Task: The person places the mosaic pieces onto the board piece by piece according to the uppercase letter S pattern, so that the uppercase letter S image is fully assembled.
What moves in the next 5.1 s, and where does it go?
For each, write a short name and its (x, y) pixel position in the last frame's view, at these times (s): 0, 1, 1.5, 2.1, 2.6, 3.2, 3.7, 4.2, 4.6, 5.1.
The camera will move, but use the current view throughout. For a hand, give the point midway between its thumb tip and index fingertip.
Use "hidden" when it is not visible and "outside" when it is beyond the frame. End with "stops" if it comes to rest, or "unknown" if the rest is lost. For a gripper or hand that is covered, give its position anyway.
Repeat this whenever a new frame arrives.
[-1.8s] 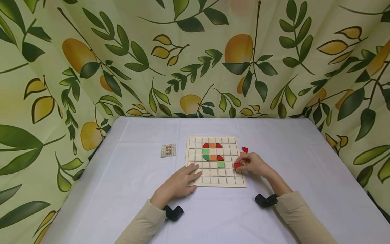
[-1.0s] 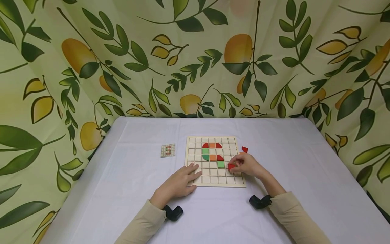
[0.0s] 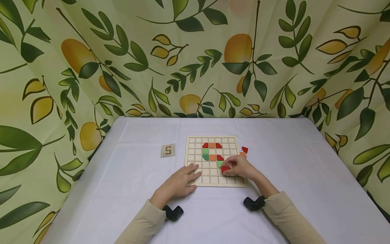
right hand: (224, 172) (222, 174) (222, 174) (224, 173) (233, 168) (242, 162) (246, 158) (247, 156) (248, 158) (248, 159)

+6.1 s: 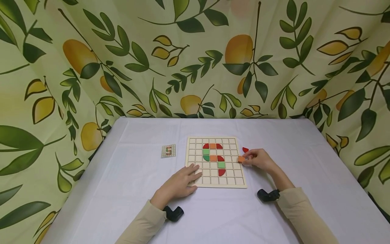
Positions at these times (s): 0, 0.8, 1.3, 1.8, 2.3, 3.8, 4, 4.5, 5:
orange square mosaic piece: (241, 159) (230, 166) (227, 166) (223, 168) (219, 170) (214, 172) stops
right hand: (246, 162) (234, 168) (230, 170) (227, 171) (222, 173) (217, 176) stops

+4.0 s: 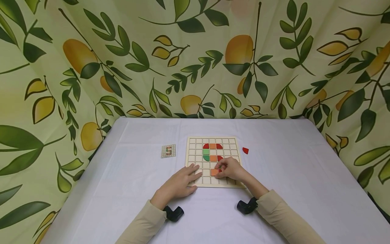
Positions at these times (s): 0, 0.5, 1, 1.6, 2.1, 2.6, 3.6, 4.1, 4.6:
right hand: (218, 175) (217, 175) (219, 174) (225, 169) (237, 161) (246, 154) (250, 152) stops

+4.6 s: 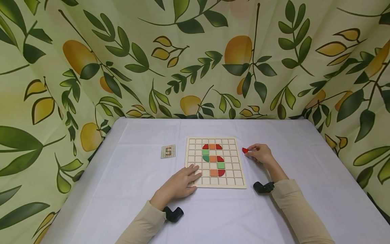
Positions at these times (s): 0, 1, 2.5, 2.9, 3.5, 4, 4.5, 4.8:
red quarter-circle mosaic piece: (245, 150) (241, 155) (230, 163) (227, 165) (223, 167) (219, 169) (215, 170) (213, 172)
right hand: (250, 153) (246, 157) (234, 166) (231, 168) (228, 170) (223, 173) (219, 174) (217, 175)

